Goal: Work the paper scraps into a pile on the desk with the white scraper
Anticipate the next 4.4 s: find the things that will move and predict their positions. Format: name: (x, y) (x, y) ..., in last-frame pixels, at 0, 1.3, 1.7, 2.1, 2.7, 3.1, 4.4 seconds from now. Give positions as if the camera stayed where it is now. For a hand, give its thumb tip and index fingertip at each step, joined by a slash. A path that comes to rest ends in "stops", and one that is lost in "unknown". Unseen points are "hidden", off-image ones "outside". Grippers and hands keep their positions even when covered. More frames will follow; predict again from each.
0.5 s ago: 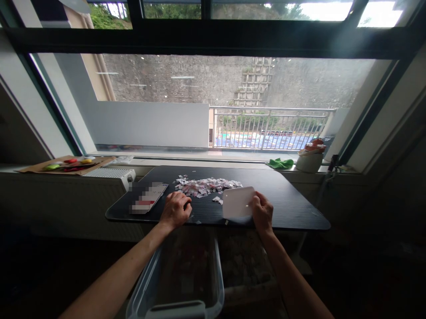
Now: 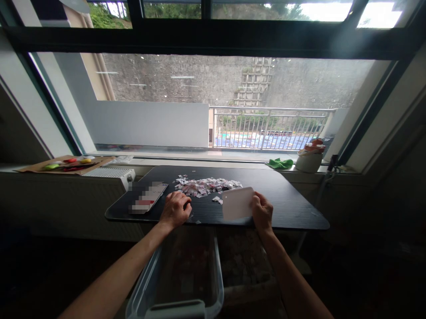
white plastic scraper: (238, 204) (244, 192) (238, 195) (236, 195) (227, 203) stops
right hand: (255, 196)/(250, 193) (254, 196)/(257, 189) (251, 197)/(251, 189) (249, 199)/(247, 190) (241, 201)/(238, 194) (238, 203)/(235, 196) (237, 203)/(235, 196)

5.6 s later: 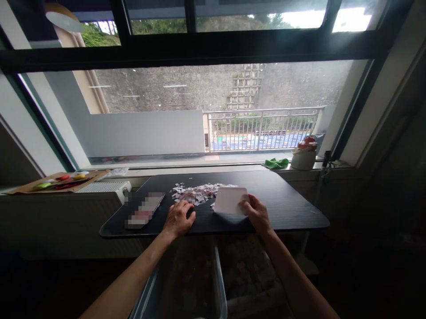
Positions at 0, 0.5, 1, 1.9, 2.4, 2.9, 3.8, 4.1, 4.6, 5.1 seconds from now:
white plastic scraper: (230, 200) (233, 196) (228, 201) (233, 198) (232, 199) (223, 202) (227, 202) (234, 200) (242, 206) (235, 205)
left hand: (194, 212)/(194, 209) (194, 212)/(194, 209) (194, 212)/(194, 209) (203, 215)/(207, 210) (207, 222)/(210, 219) (205, 225)/(210, 219) (205, 223)/(209, 219) (201, 217)/(204, 214) (193, 213)/(194, 213) (192, 213)/(194, 214)
right hand: (243, 201)/(242, 196) (243, 199)/(243, 193) (240, 202)/(239, 196) (246, 201)/(244, 196) (244, 201)/(244, 195) (235, 204)/(235, 197) (241, 204)/(239, 198) (247, 203)/(246, 197) (257, 203)/(254, 198) (248, 202)/(245, 198)

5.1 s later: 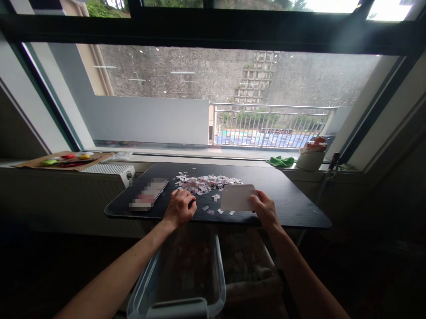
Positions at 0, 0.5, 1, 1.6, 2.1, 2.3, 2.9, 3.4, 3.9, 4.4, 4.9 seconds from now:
white plastic scraper: (238, 198) (247, 196) (251, 195) (251, 197) (251, 197) (251, 197) (241, 200) (241, 202) (240, 202) (223, 198) (223, 201)
left hand: (195, 202)/(196, 202) (195, 202)/(197, 201) (224, 210)/(222, 214) (229, 210)/(223, 210) (224, 202)/(223, 207) (224, 200)/(223, 205) (186, 199)/(188, 199) stops
right hand: (251, 196)/(249, 192) (261, 195)/(259, 190) (265, 196)/(264, 192) (266, 196)/(264, 193) (265, 197)/(263, 193) (266, 197)/(264, 193) (254, 196)/(250, 192) (255, 198)/(250, 194) (255, 196)/(251, 193) (237, 197)/(235, 193) (237, 198)/(234, 194)

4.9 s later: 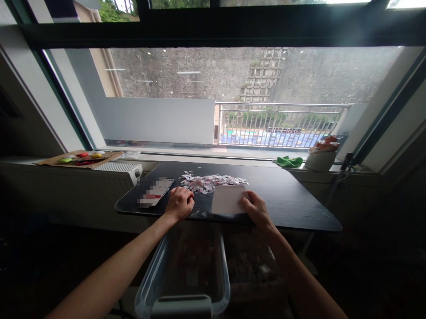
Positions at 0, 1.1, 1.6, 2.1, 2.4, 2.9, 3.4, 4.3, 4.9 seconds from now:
white plastic scraper: (228, 200) (253, 191) (247, 191) (237, 192) (254, 200) (239, 200) (242, 204) (231, 207) (235, 205)
right hand: (242, 198)/(240, 194) (266, 192)/(266, 189) (259, 193)/(259, 190) (251, 193)/(251, 190) (266, 203)/(268, 200) (252, 203)/(253, 200) (255, 207)/(255, 203) (245, 208)/(244, 204) (247, 207)/(247, 204)

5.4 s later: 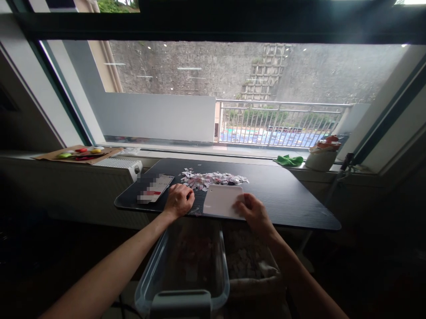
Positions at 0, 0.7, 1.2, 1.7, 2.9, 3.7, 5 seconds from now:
white plastic scraper: (223, 201) (234, 196) (239, 198) (255, 201) (241, 184) (234, 189) (236, 189)
left hand: (192, 193)/(192, 196) (193, 193)/(192, 197) (192, 194)/(192, 197) (192, 194)/(192, 196) (192, 194)/(192, 196) (192, 194)/(192, 195) (206, 194)/(206, 196)
right hand: (237, 202)/(236, 199) (248, 197)/(246, 193) (253, 198)/(251, 194) (269, 199)/(265, 195) (252, 188)/(252, 185) (246, 190)/(245, 187) (247, 190)/(247, 187)

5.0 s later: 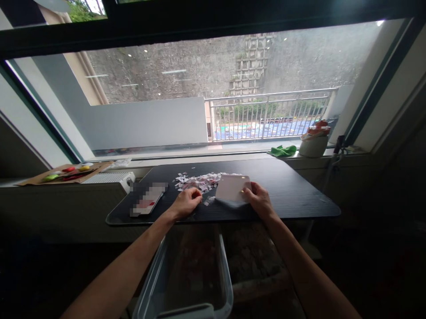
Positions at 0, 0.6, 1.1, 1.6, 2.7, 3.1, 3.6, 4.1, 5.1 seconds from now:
white plastic scraper: (232, 189) (233, 189) (233, 189) (231, 187) (248, 194) (253, 201) (232, 189) (237, 191) (240, 199)
left hand: (202, 198)/(203, 200) (200, 201)/(206, 201) (198, 210)/(201, 211) (188, 205)/(193, 205) (186, 205)/(189, 205) stops
right hand: (244, 188)/(243, 185) (244, 188)/(243, 185) (244, 189)/(243, 185) (243, 187)/(242, 183) (260, 194)/(259, 192) (265, 198)/(264, 196) (242, 189)/(242, 186) (250, 191)/(249, 188) (252, 197)/(252, 194)

